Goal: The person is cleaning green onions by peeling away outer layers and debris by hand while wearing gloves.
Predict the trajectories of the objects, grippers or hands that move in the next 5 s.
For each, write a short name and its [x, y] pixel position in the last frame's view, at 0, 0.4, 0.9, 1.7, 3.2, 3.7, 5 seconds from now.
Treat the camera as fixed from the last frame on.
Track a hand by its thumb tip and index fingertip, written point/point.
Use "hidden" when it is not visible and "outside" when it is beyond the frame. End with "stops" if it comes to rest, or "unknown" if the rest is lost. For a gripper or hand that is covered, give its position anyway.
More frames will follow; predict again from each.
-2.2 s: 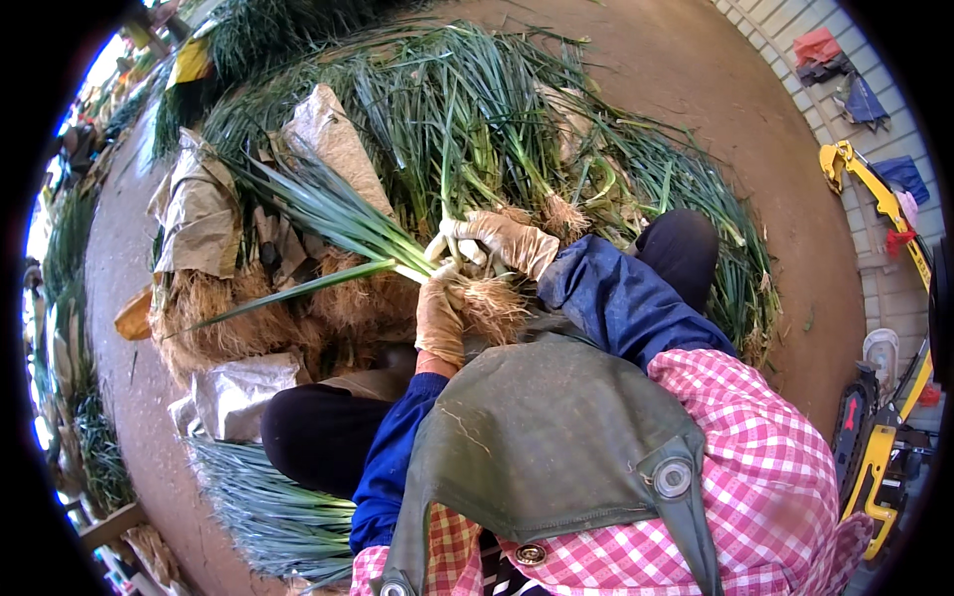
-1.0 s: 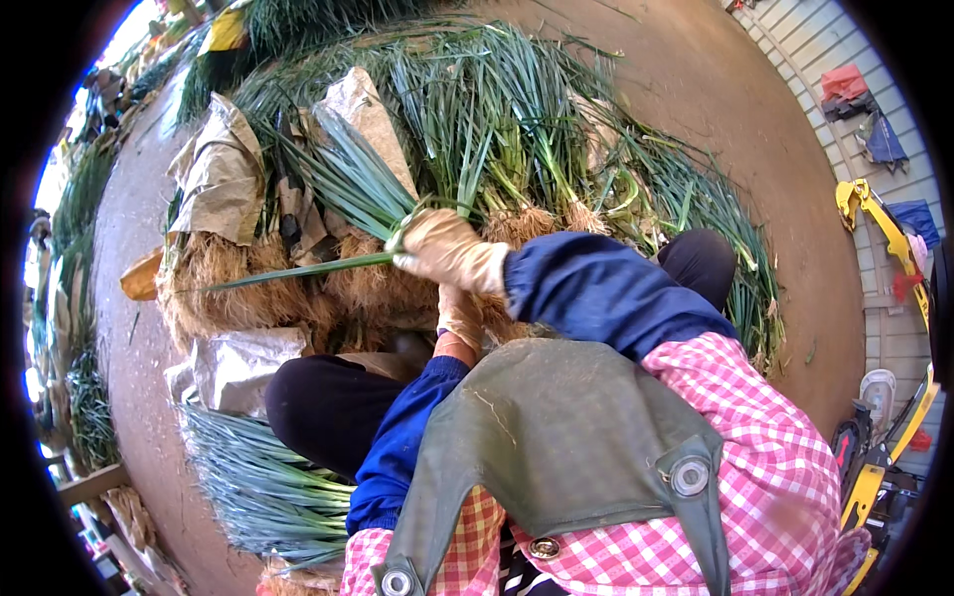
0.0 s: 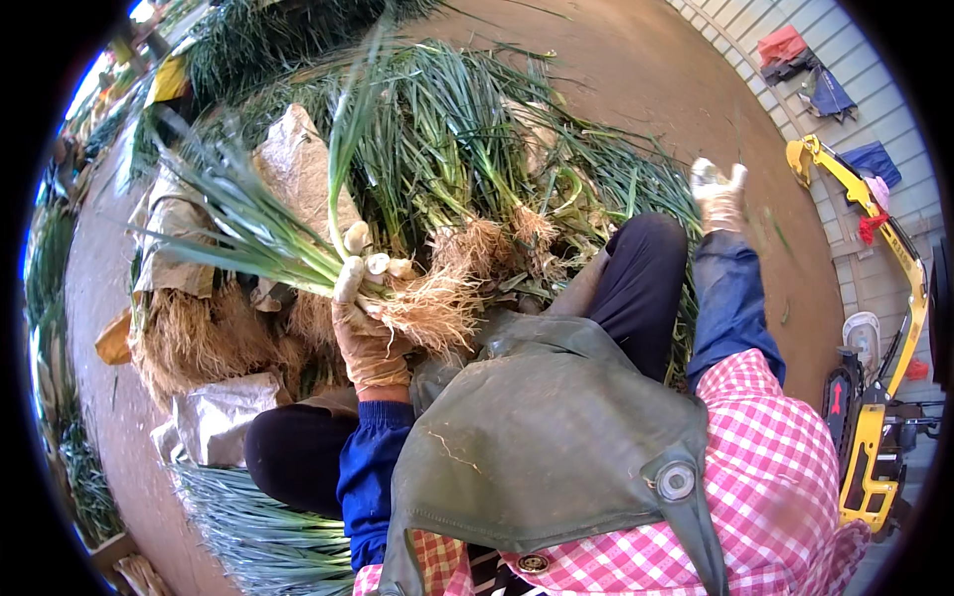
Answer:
bunch of peeled green onions: [306, 264] [348, 258] [371, 254] [371, 249] [364, 258] [363, 244] [372, 247]
small clump of green onions: [499, 182] [488, 168] [447, 183] hidden hidden hidden hidden
left hand: [361, 266]/[365, 232] [425, 268]/[425, 265] [435, 268]/[442, 262] [428, 262]/[433, 260] [434, 277]/[439, 272] [441, 279]/[440, 280] [443, 271]/[445, 263]
right hand: [731, 157]/[713, 156] [506, 186]/[518, 178] [444, 210]/[442, 213] [504, 194]/[498, 200] [442, 302]/[447, 318] [425, 215]/[430, 214] [411, 217]/[412, 222]

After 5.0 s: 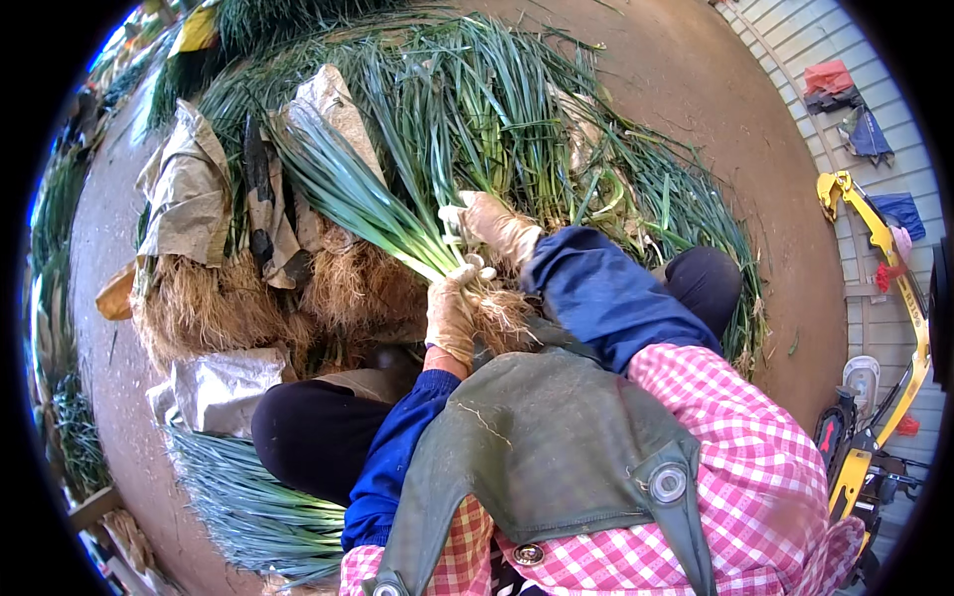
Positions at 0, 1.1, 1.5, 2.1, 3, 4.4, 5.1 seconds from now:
bunch of peeled green onions: [396, 235] [367, 247] [372, 244] [381, 246] [390, 241] [387, 254] [395, 264]
left hand: [469, 267]/[472, 259] [428, 261]/[435, 255] [433, 261]/[439, 254] [444, 264]/[455, 258] [438, 261]/[449, 252] [443, 287]/[457, 279] [446, 297]/[459, 291]
right hand: [441, 207]/[440, 212] [500, 185]/[498, 186] [476, 203]/[488, 198] [494, 200]/[489, 204] [505, 231]/[507, 240] [487, 189]/[501, 183] [456, 227]/[469, 239]

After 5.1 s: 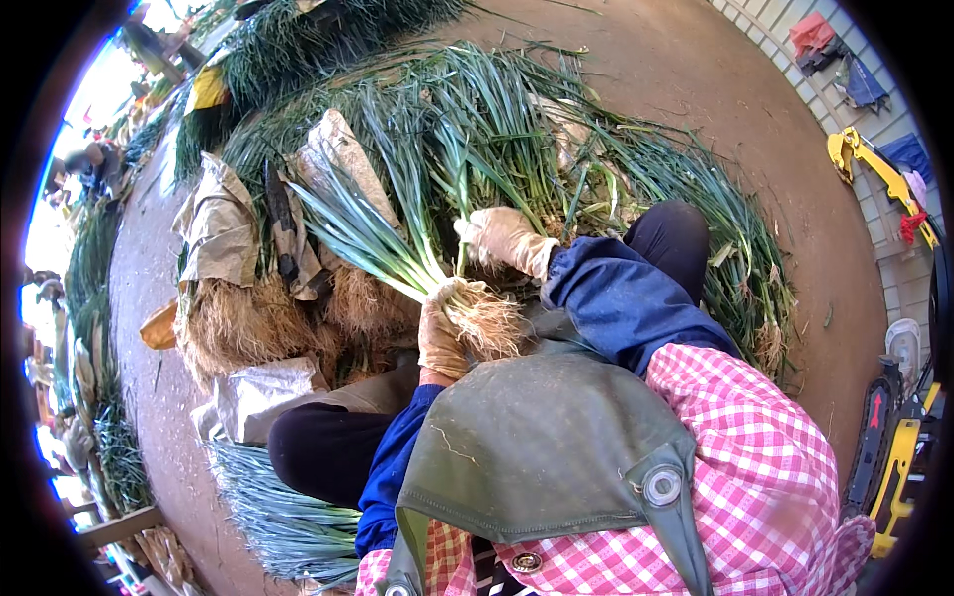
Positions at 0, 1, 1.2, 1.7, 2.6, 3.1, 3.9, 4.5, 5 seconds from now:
bunch of peeled green onions: [402, 262] [407, 272] [405, 269] [406, 265] [408, 257] [395, 263] [406, 249] [425, 253] [406, 234]
right hand: [455, 227]/[471, 238] [488, 229]/[470, 239] [499, 191]/[480, 205] [430, 192]/[414, 213] [447, 201]/[445, 205] [490, 285]/[485, 299] [697, 176]/[704, 169] [495, 287]/[494, 280] [542, 319]/[544, 315]

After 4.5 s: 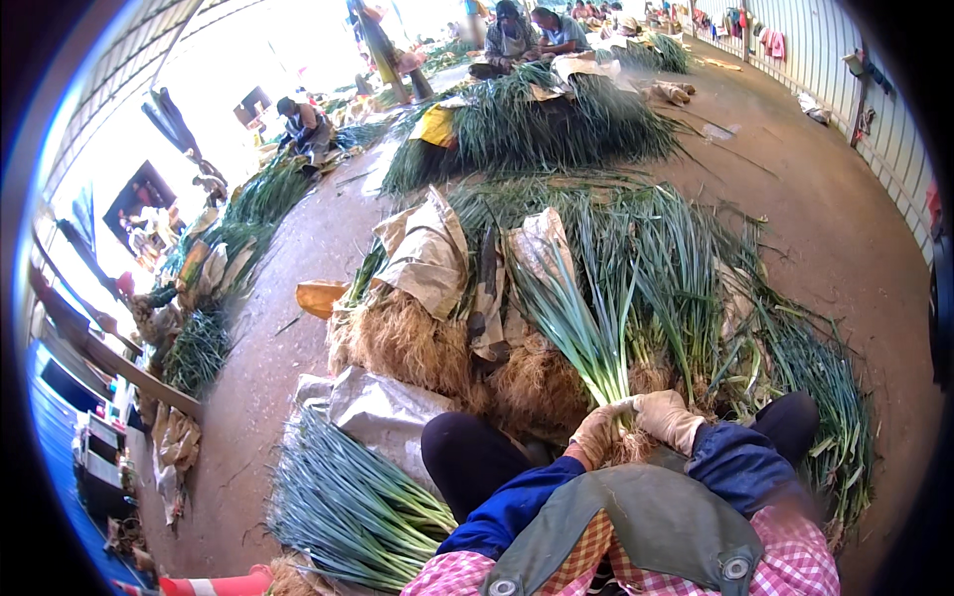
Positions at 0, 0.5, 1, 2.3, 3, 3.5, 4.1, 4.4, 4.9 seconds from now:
bunch of peeled green onions: [599, 365] [600, 344] [597, 349] [599, 354] [601, 357] [619, 360] [620, 357] [617, 357] [632, 364]
left hand: [623, 405]/[635, 404] [626, 373]/[637, 362] [626, 388]/[637, 387] [624, 389]/[630, 386] [618, 391]/[628, 388] [629, 427]/[635, 417] [633, 379]/[647, 374] [631, 382]/[646, 375] [638, 404]/[650, 409]
right hand: [640, 415]/[641, 410] [660, 458]/[662, 456] [674, 361]/[688, 359] [635, 375]/[625, 387] [618, 415]/[631, 430] [648, 354]/[654, 372] [697, 366]/[684, 373] [820, 376]/[832, 361] [648, 359]/[604, 367]

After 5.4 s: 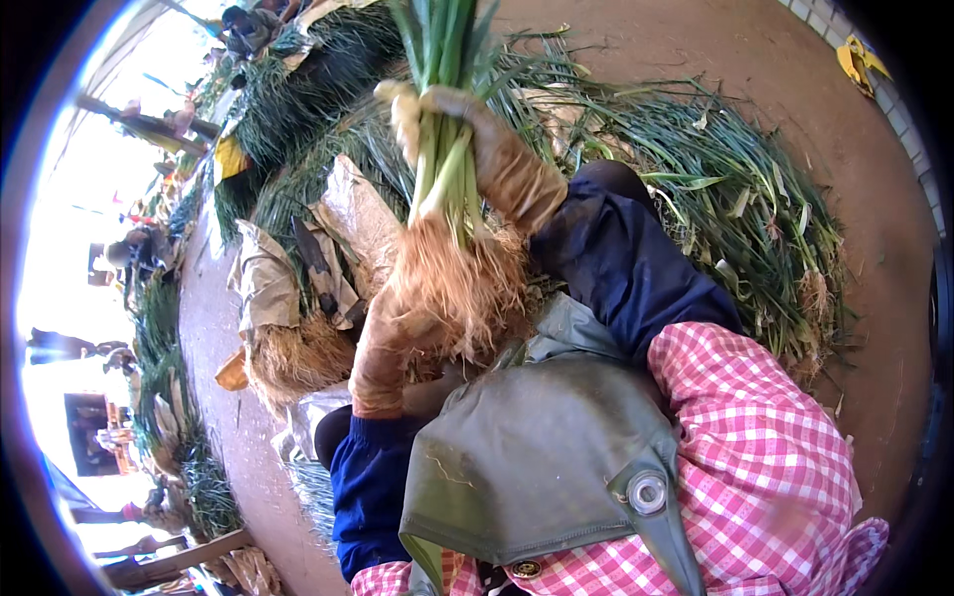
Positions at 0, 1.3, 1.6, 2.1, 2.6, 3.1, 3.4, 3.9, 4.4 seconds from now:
bunch of peeled green onions: [444, 134] [476, 104] [475, 101] [461, 115] [432, 143] [448, 128] [438, 128] [311, 139] [153, 255]
left hand: [426, 298]/[431, 265] [444, 178]/[447, 176] [474, 236]/[470, 241] [434, 212]/[435, 192] [478, 235]/[487, 238] [429, 216]/[399, 132] [427, 167]/[404, 119] [243, 171]/[243, 150] [108, 303]/[109, 292]
right hand: [439, 92]/[393, 98] [461, 89]/[447, 93] [470, 81]/[470, 84] [447, 101]/[432, 108] [424, 125]/[416, 130] [435, 114]/[427, 120] [423, 120]/[411, 122] [373, 223]/[360, 225] [420, 280]/[411, 271]

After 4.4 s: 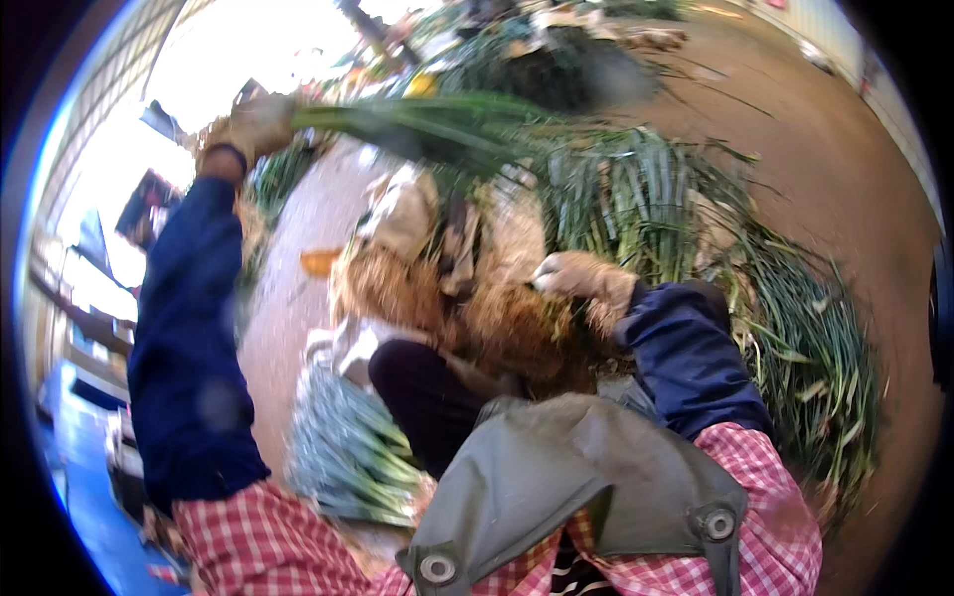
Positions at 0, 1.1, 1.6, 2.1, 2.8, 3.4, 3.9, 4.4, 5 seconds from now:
bunch of peeled green onions: [350, 119] [388, 462] [352, 404] stops
bunch of unpeeled green onions: hidden hidden [590, 266] [590, 266] [623, 224] [648, 250] stops
left hand: [287, 123]/[292, 116] [410, 469]/[394, 475] [309, 345]/[302, 329] [570, 286]/[551, 273] [628, 230]/[636, 234] [647, 317]/[651, 312] [629, 297]/[633, 297] [616, 287]/[626, 298] [609, 301]/[624, 297]
right hand: [543, 293]/[539, 282] [609, 303]/[612, 303] [593, 272]/[613, 245] [597, 281]/[623, 256] [637, 233]/[631, 239] [677, 274]/[685, 270] [632, 281]/[640, 296] [665, 284]/[672, 290] [612, 281]/[609, 285]

